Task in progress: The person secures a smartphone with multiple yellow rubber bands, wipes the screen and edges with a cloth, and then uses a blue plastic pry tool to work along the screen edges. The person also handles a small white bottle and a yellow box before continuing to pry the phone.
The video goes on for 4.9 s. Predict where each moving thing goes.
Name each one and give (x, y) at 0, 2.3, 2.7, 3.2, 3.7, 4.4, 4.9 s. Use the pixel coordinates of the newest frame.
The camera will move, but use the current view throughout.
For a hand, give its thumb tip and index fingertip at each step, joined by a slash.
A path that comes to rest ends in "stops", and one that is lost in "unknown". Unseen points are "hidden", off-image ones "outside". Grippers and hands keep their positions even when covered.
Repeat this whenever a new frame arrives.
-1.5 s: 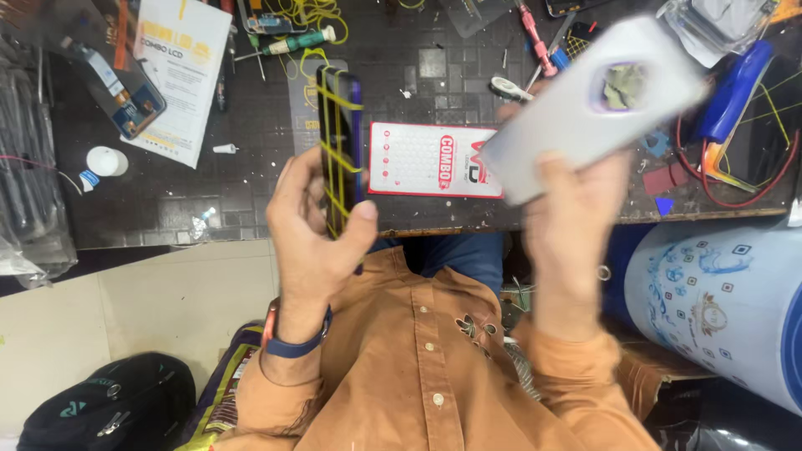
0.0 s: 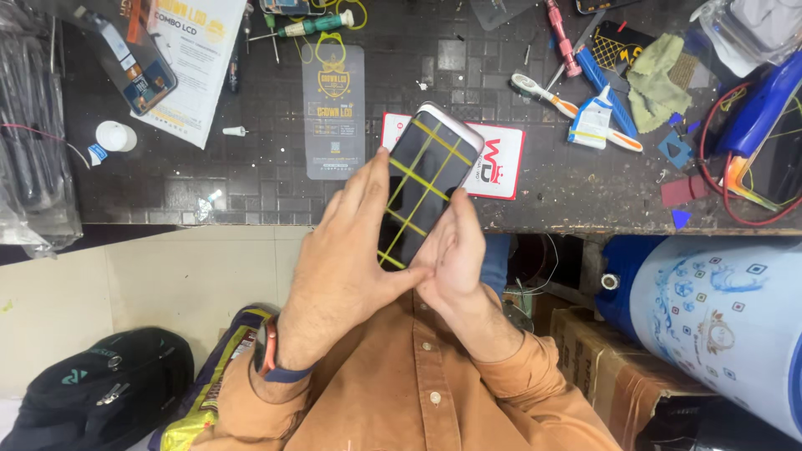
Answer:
white and blue glue tube: (591, 121) (591, 121) (591, 121) (591, 121) (591, 121) (595, 118) (611, 123)
right hand: (461, 190)/(416, 162) (469, 174)/(476, 156) (482, 175)/(481, 167) (485, 179)/(483, 177) (499, 182)/(507, 171) (566, 138)/(609, 115) (620, 150)/(627, 145)

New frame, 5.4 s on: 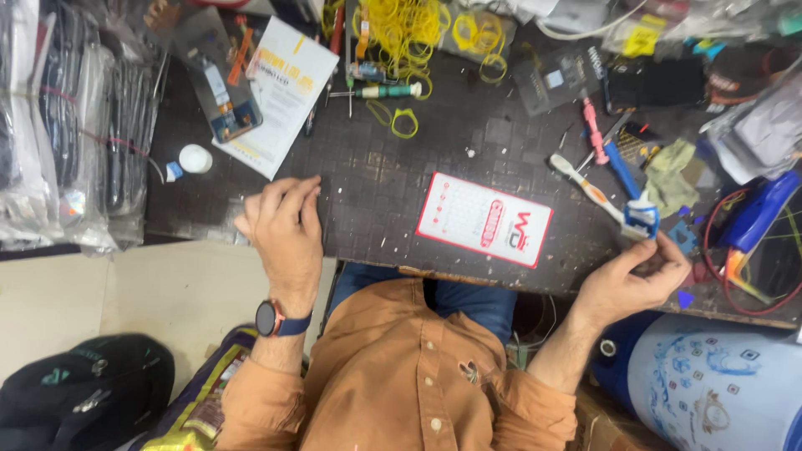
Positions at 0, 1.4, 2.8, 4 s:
white and blue glue tube: (640, 219) (648, 226) (468, 293) (461, 295)
small white glue cap: hidden (316, 192) hidden (550, 280)
left hand: (316, 190)/(317, 180) (329, 196)/(313, 180) (463, 315)/(498, 254) (466, 301)/(472, 280)
right hand: (651, 242)/(653, 241) (654, 249)/(658, 245) (473, 280)/(485, 260) (533, 275)/(533, 270)

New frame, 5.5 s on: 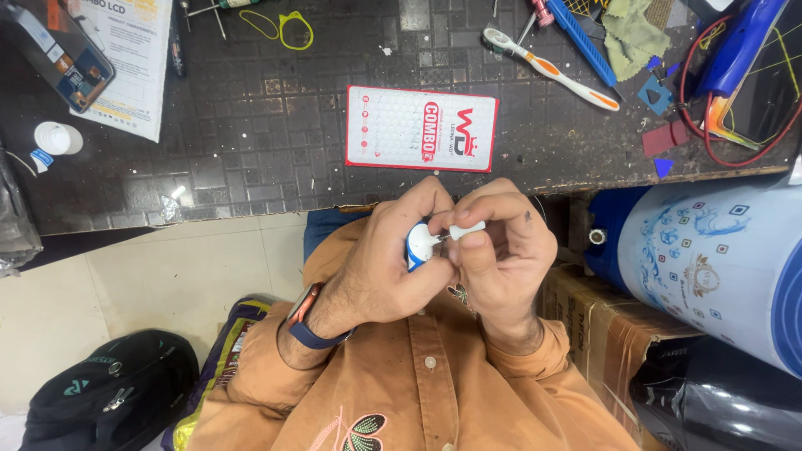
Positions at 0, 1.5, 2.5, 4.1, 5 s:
white and blue glue tube: (419, 247) (10, 132) (37, 105) stops
small white glue cap: (466, 231) outside hidden (72, 76) (72, 76)
left hand: (444, 253)/(437, 234) (37, 131)/outside (212, 114)/(155, 63) (434, 167)/(420, 112) (422, 172)/(449, 161)
right hand: (468, 231)/(465, 218) (492, 187)/(502, 160) unknown

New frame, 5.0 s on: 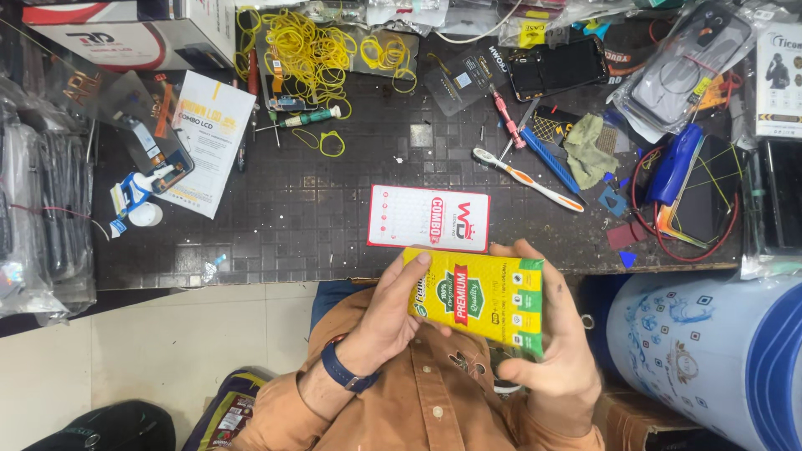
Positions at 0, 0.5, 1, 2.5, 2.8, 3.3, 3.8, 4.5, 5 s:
yellow and green box: (476, 298) (498, 326) (477, 328) (525, 86) (518, 101) (476, 107) stops
blue smartphone with cracked screen: hidden hidden hidden (434, 250) (451, 261) (444, 252) (421, 239) (428, 231) (407, 233)
left hand: (422, 256)/(445, 248) (444, 270)/(465, 271) (435, 272)/(454, 277) (393, 267)/(409, 235) (405, 265)/(444, 248) (403, 254)/(433, 234) (374, 269)/(424, 241) (444, 265)/(438, 241) (418, 242)/(412, 208)
right hand: (507, 360)/(524, 253) (506, 399)/(550, 281) (474, 393)/(524, 282) (537, 103)/(523, 95) (524, 130)/(519, 122) (482, 197)/(528, 153) (447, 272)/(460, 251) (475, 269)/(452, 245) (494, 252)/(483, 234)

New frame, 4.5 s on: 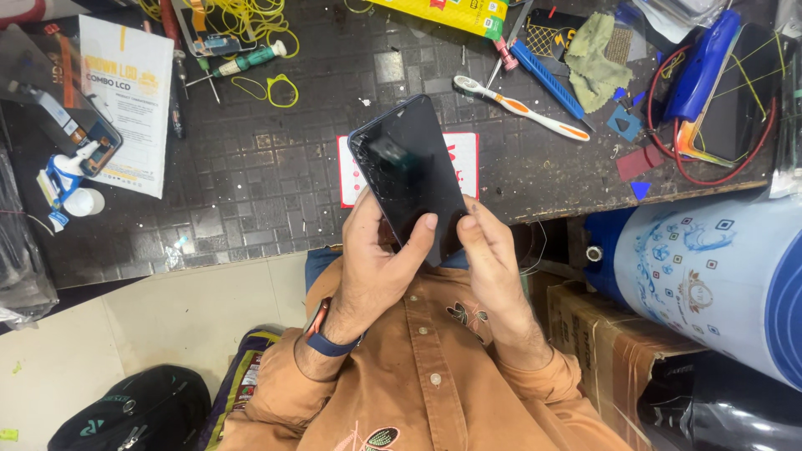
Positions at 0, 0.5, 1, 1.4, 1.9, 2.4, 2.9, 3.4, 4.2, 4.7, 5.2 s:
blue smartphone with cracked screen: (410, 179) (386, 184) (374, 160) (373, 159) (367, 165) (364, 168) stops
blue pry knife: (548, 80) (548, 80) (563, 49) (665, 107) (549, 204) (524, 231) (524, 223) (528, 239) (510, 258) (455, 290) (523, 234)
left hand: (430, 217)/(421, 190) (399, 193)/(389, 153) (382, 185)/(387, 168) (401, 180)/(399, 174) (400, 185)/(398, 179) (399, 186)/(395, 180) (405, 188)/(399, 181) (406, 189)/(398, 178) (409, 182)/(380, 157) stops
right hand: (467, 216)/(441, 191) (486, 196)/(473, 176) (581, 86)/(595, 74) (623, 120)/(628, 104) (480, 200)/(512, 187) (446, 217)/(482, 207) (446, 211)/(484, 202) (447, 213)/(479, 207) (439, 207)/(462, 212) (427, 208)/(444, 229) (444, 208)/(469, 208)

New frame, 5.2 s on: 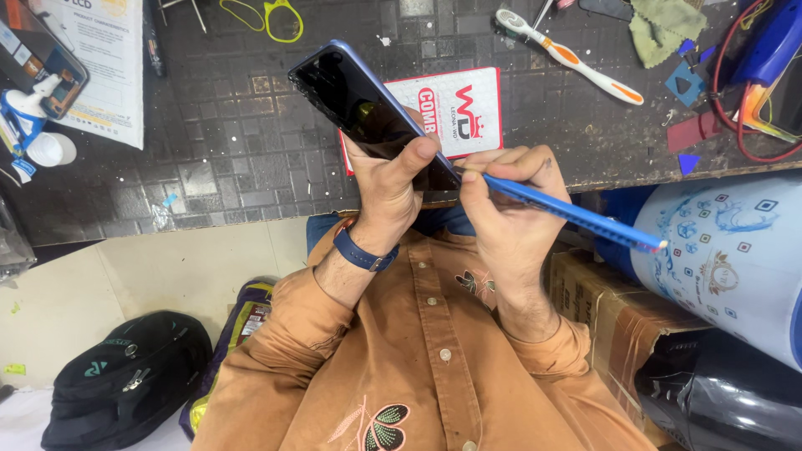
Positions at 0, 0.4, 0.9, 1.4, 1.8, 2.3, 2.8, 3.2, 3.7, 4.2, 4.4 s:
blue smartphone with cracked screen: (373, 116) (376, 114) (380, 110) (390, 102) (402, 96) (421, 97) (396, 96) (375, 86) (369, 73) (355, 80) (355, 87)
blue pry knife: (570, 213) (484, 273) (602, 218) (668, 24) stops
left hand: (434, 144)/(397, 113) (440, 134)/(390, 103) (441, 132)/(394, 102) (449, 127)/(408, 98) (461, 123)/(425, 91) (472, 126)/(439, 89) (445, 119)/(410, 83) (426, 106)/(391, 73) (421, 96)/(384, 64) (404, 97)/(357, 60) (397, 104)/(367, 60)
right hand: (468, 172)/(497, 174) (454, 170)/(472, 197) (519, 146)/(573, 137) (638, 88)/(672, 55) (481, 157)/(482, 144) (474, 167)/(475, 166) (440, 168)/(443, 167) (429, 148)/(428, 144) (460, 119)/(456, 122) (444, 5)/(446, 11) outside/(467, 5)

